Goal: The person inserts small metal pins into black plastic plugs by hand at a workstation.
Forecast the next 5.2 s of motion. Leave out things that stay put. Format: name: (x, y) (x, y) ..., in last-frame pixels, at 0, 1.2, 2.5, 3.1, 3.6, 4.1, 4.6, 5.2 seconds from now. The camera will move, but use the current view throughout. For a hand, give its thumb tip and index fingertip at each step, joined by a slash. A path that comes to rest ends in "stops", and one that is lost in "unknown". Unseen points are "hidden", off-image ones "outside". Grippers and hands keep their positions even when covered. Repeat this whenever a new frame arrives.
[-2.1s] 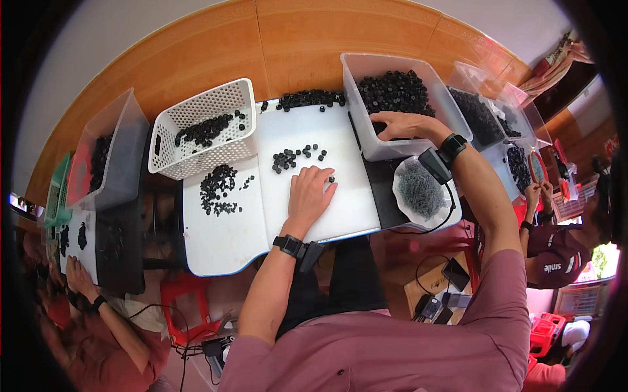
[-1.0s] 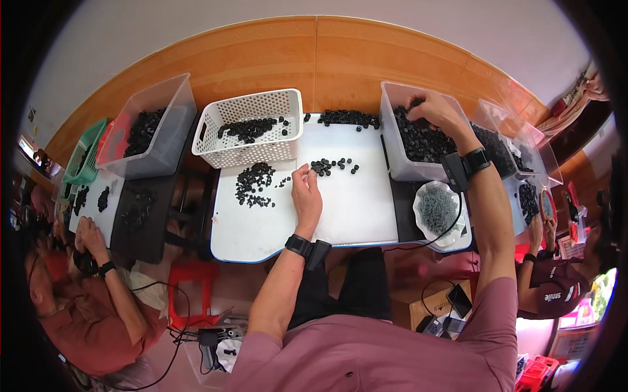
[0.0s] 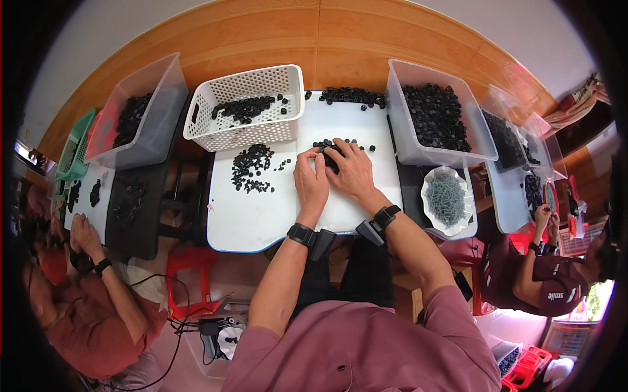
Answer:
black plastic plug: hidden (350, 190) (341, 189) (334, 182) stops
left hand: (320, 155)/(316, 155) (329, 164)/(325, 159) (339, 198)/(343, 188) (332, 190)/(330, 178) (335, 188)/(332, 176) stops
right hand: (329, 167)/(329, 151) (364, 163)/(366, 155) (356, 170)/(354, 164) (344, 182)/(344, 175) stops

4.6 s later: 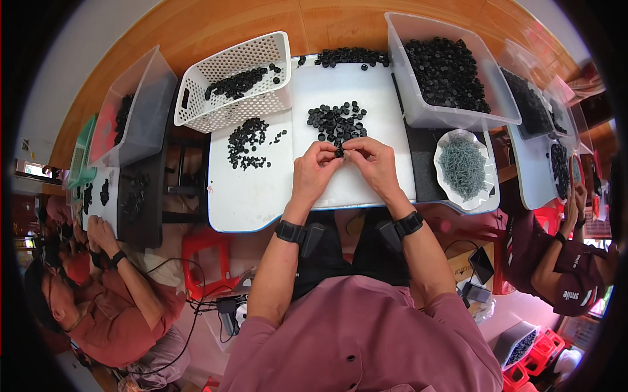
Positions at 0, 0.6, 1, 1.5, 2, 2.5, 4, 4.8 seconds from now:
left hand: (340, 159)/(333, 148) (341, 159)/(336, 148) (342, 158)/(336, 147) (341, 157)/(335, 148) (339, 156)/(333, 148) (337, 152)/(337, 146) (310, 134)/(303, 124) (343, 151)/(341, 140)
right hand: (347, 152)/(344, 145) (347, 151)/(344, 145) (347, 151)/(345, 146) (347, 152)/(344, 146) (345, 154)/(342, 150) (344, 154)/(343, 143) (351, 148)/(353, 137) (362, 144)/(360, 132)

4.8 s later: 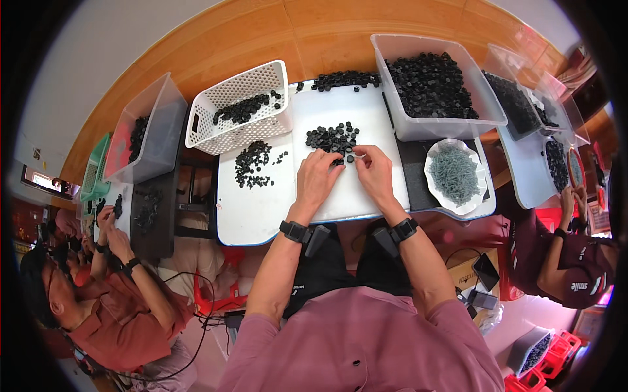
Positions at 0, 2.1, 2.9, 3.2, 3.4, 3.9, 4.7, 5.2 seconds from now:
black plastic plug: (339, 162) (339, 176) (336, 178) stops
left hand: (340, 168)/(338, 158) (338, 180)/(339, 172) (335, 183)/(336, 173) stops
right hand: (358, 160)/(355, 149) (361, 181)/(363, 172) (458, 179)/(458, 160) (461, 176)/(460, 160) (463, 174)/(463, 161) (467, 171)/(467, 160) (465, 170)/(466, 160) (461, 171)/(461, 160)

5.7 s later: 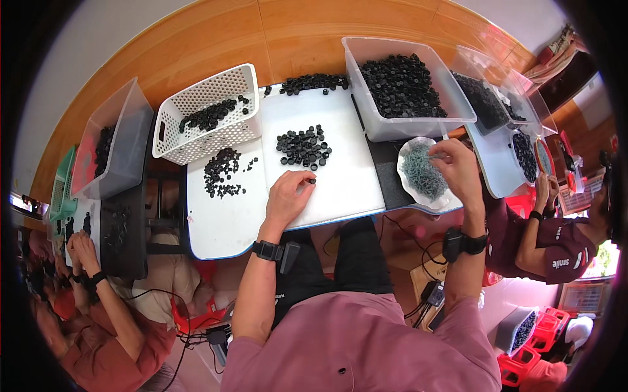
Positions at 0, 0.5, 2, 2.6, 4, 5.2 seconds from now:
pinch of small metal pins: (430, 158) (344, 151) stops
right hand: (432, 163)/(431, 153) (355, 151)/(352, 143) (323, 179)/(323, 174) (321, 180)/(321, 175) (322, 180)/(316, 175) (315, 176)/(315, 169)

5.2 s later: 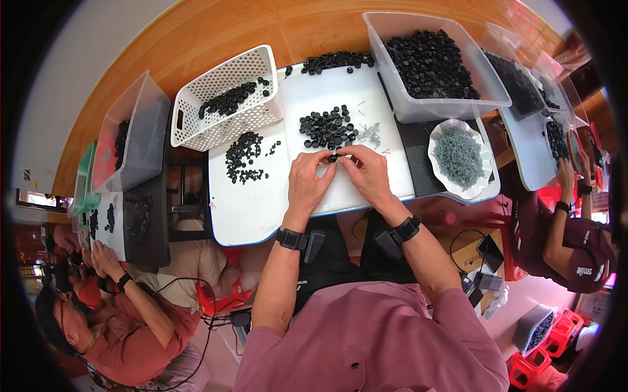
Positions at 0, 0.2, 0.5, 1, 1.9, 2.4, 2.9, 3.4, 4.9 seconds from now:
right hand: (341, 159)/(341, 151) (340, 159)/(340, 151) (339, 160)/(340, 153) (341, 157)/(338, 151) (340, 158)/(340, 152) (341, 161)/(338, 156) (338, 165)/(332, 160) (339, 163)/(335, 153) (389, 165)/(387, 160)

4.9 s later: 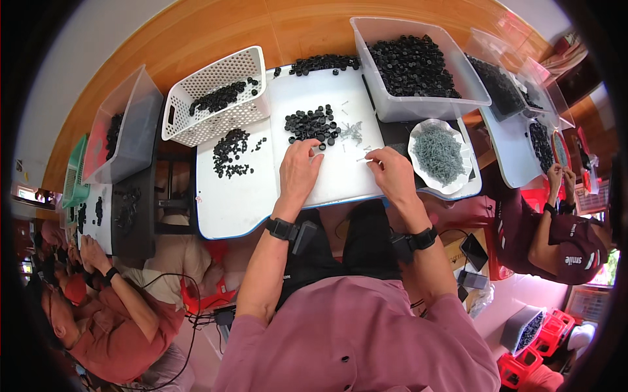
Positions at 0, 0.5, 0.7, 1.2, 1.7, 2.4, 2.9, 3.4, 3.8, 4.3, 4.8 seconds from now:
black plastic plug: hidden hidden hidden hidden (301, 142) (302, 152) (305, 150) (322, 159) (333, 163) stops
small metal pin: (361, 160) (358, 160) hidden hidden hidden hidden hidden (342, 160) stops
left hand: (321, 157)/(319, 146) (307, 150)/(304, 138) (289, 147)/(285, 136) (289, 144)/(298, 132) (292, 150)/(304, 139) (309, 154)/(306, 149) (307, 154)/(303, 146) (327, 162)/(321, 153) (335, 168)/(331, 159) stops
right hand: (371, 162)/(369, 158) (363, 160)/(364, 160) (361, 158)/(361, 155) (344, 158)/(341, 152) stops

